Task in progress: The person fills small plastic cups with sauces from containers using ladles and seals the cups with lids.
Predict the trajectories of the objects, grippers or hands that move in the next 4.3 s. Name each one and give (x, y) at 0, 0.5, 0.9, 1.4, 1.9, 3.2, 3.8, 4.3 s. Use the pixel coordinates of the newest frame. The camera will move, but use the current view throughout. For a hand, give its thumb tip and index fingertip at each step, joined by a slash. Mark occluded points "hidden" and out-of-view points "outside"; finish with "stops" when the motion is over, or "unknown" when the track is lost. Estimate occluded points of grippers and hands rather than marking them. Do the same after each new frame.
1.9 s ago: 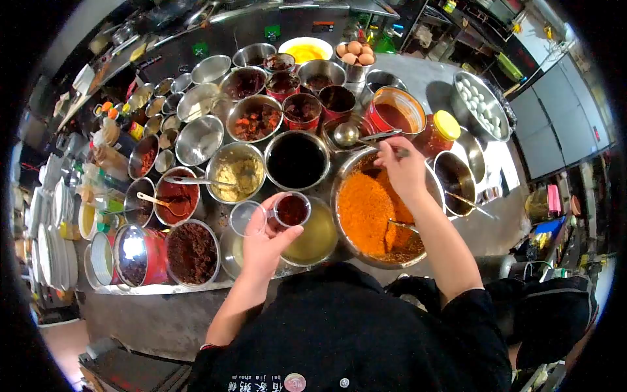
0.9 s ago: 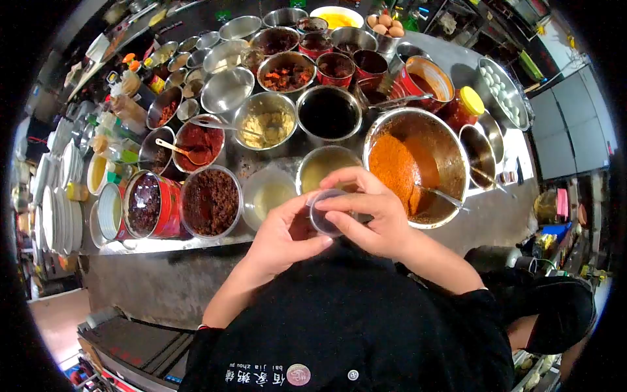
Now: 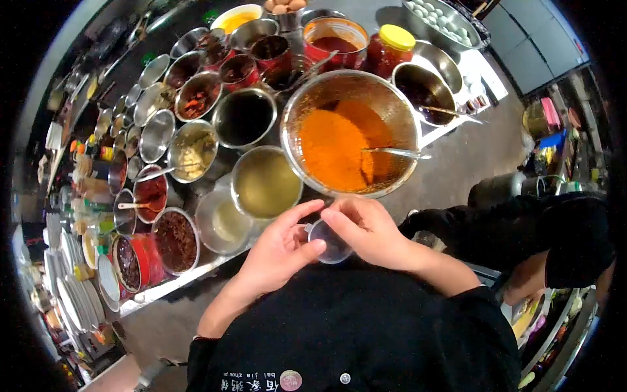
clear plastic sauce cup with hinged lid: (330, 241) (442, 164) (469, 156) (481, 157) (505, 127) (475, 103) stops
left hand: (322, 241)/(324, 209) (435, 132)/(439, 158) (464, 125)/(465, 150) (470, 132)/(467, 152) (463, 112)/(465, 131) (411, 122)/(407, 126) (414, 118)/(409, 126) (450, 114)/(458, 128)
right hand: (325, 215)/(330, 223) (453, 157)/(445, 173) (477, 158)/(472, 168) (484, 145)/(471, 156) (503, 139)/(510, 112) (477, 84)/(480, 85) (487, 66)/(488, 66) (486, 121)/(480, 101)

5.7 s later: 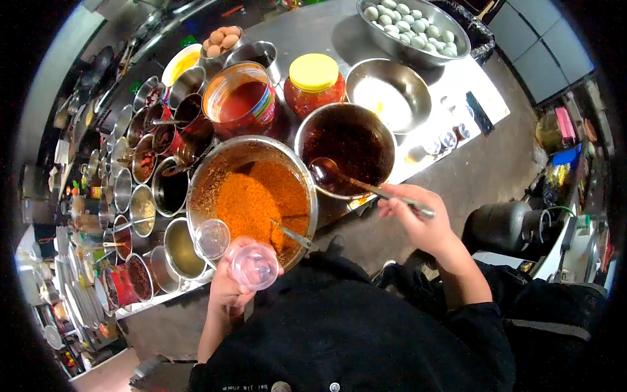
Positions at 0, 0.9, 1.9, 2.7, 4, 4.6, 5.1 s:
clear plastic sauce cup with hinged lid: (255, 266) (260, 258) (304, 182) (304, 173) (157, 287) (136, 293) (132, 258)
chili-stained long ladle: (367, 186) (367, 186) (382, 197) (369, 207) (344, 193) stops
shiny steel ladle: hidden hidden hidden hidden (140, 197) (167, 167) (141, 167)
left hand: (245, 292)/(252, 239) (253, 284)/(262, 234) (314, 202)/(292, 172) (317, 196)/(289, 165) (169, 301)/(148, 276) (146, 306)/(128, 285) (139, 271)/(126, 250)
right hand: (390, 204)/(383, 190) (390, 209)/(381, 189) (435, 240)/(423, 217) (421, 278)/(408, 272) (346, 228)/(377, 215) (173, 154)/(186, 152) (171, 152)/(176, 150)

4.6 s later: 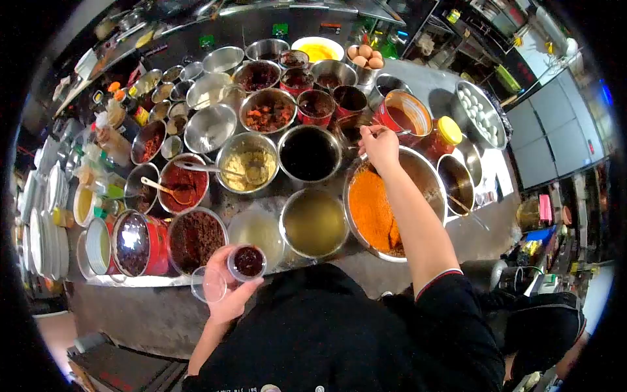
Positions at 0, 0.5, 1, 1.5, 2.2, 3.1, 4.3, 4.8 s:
clear plastic sauce cup with hinged lid: (247, 262) (269, 210) (303, 184) (310, 182) (266, 214) (280, 193) (259, 220) (274, 231)
shiny steel ladle: (377, 137) (386, 125) (397, 123) (358, 183) (331, 174) (323, 201) (338, 246) (347, 242)
left hand: (260, 282)/(233, 247) (279, 229)/(257, 196) (309, 202)/(294, 173) (317, 200)/(300, 174) (277, 230)/(256, 203) (289, 210)/(272, 188) (271, 235)/(251, 209) (281, 246)/(263, 221)
right hand: (360, 128)/(364, 133) (389, 129)/(390, 130) (413, 133)/(410, 134) (389, 228)/(388, 221) (342, 179)/(342, 175) (359, 218)/(357, 212) (359, 261)/(357, 257) (391, 256)/(385, 253)

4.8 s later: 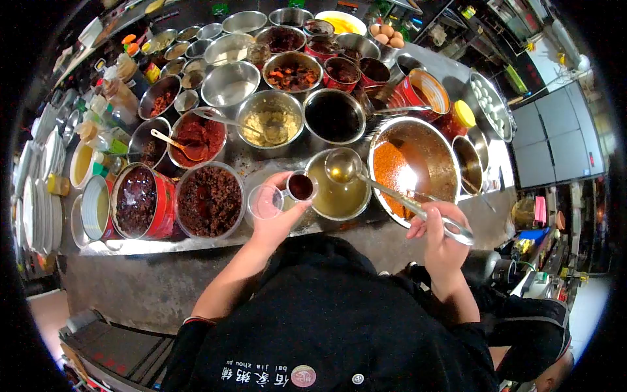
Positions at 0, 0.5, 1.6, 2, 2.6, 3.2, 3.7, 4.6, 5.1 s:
clear plastic sauce cup with hinged lid: (301, 186) (311, 184) (316, 196) (353, 210) (404, 230) (471, 248) (472, 261) (465, 264) (467, 264)
shiny steel ladle: (390, 193) (376, 195) (353, 216) stops
left hand: (307, 203)/(290, 175) (315, 201)/(300, 174) (323, 218)/(307, 180) (335, 216)/(316, 184) (412, 247)/(409, 215) (477, 249)/(477, 234) (481, 254)/(480, 248) (479, 258)/(477, 252) (485, 252)/(478, 251)
right hand: (431, 210)/(424, 207) (409, 226)/(408, 219) (342, 235)/(358, 184) (304, 234)/(298, 183) (429, 233)/(429, 215) (482, 249)/(490, 236) (489, 251)/(482, 252) (480, 261)/(469, 272) (484, 258)/(471, 262)

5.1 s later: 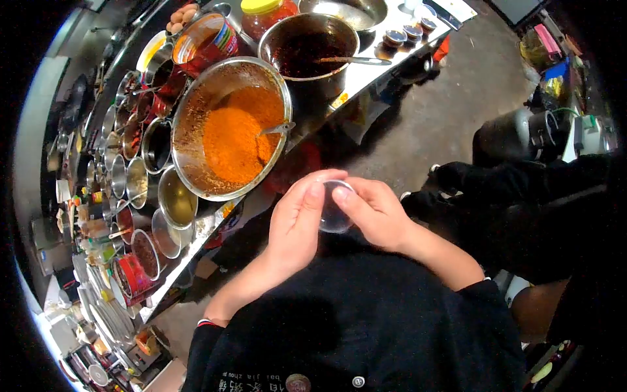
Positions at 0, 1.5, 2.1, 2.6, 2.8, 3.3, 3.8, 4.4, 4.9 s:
clear plastic sauce cup with hinged lid: (334, 206) (402, 31) (398, 35) stops
clear plastic sauce cup with hinged lid: hidden hidden hidden outside outside (311, 52) (228, 114) (215, 137) (235, 115)
chili-stained long ladle: (350, 60) (350, 60) (350, 60) (350, 60) (350, 60) (350, 60) (328, 51) (329, 69) (335, 57)
left hand: (318, 183)/(339, 174) (320, 49)/(327, 51) (297, 46)/(301, 48) (287, 44)/(292, 49) (296, 45)/(302, 47) (270, 40)/(317, 40) (192, 121)/(224, 98) (200, 159)/(200, 126) (231, 130)/(230, 104)
right hand: (338, 189)/(333, 203) (406, 31)/(411, 14) (434, 15)/(435, 18) outside outside (378, 1)/outside (324, 43)/(327, 36) (331, 65)/(324, 56) (368, 30)/(361, 36)

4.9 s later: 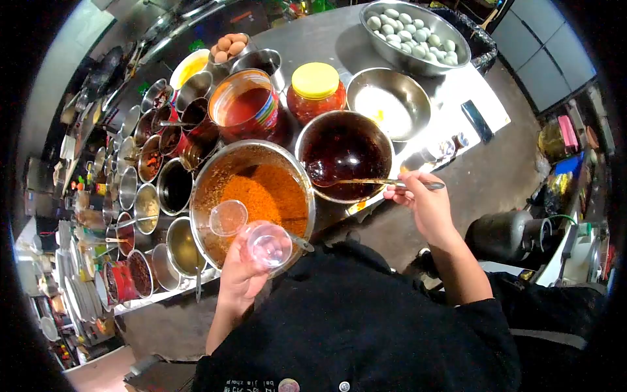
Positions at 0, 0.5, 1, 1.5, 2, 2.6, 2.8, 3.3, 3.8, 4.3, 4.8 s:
clear plastic sauce cup with hinged lid: (268, 246) (273, 238) (315, 188) (316, 178) (305, 176) (294, 172) (293, 169) (289, 190) (174, 270) (139, 296) (139, 293)
chili-stained long ladle: (367, 181) (372, 183) (394, 165) (384, 197) (377, 209) (368, 207) (385, 193) (381, 166) (351, 176) stops
shiny steel ladle: (198, 276) (198, 276) (198, 276) (198, 276) (198, 276) (198, 276) (198, 276) (198, 276) (192, 276) (187, 275) (180, 259)
left hand: (265, 268)/(264, 224) (280, 261)/(272, 220) (325, 208)/(310, 177) (326, 198)/(302, 167) (320, 194)/(289, 161) (312, 190)/(283, 159) (314, 189)/(284, 156) (307, 206)/(277, 175) (188, 283)/(164, 258) (148, 306)/(131, 288) (147, 302)/(131, 284)
right hand: (407, 175)/(399, 177) (401, 177)/(394, 179) (455, 162)/(441, 163) (429, 262)/(421, 255) (412, 292)/(401, 291) (406, 297)/(394, 295) (444, 260)/(440, 247) (405, 176)/(400, 168) (315, 215)/(309, 207) (178, 295)/(180, 286) (172, 274)/(168, 269)

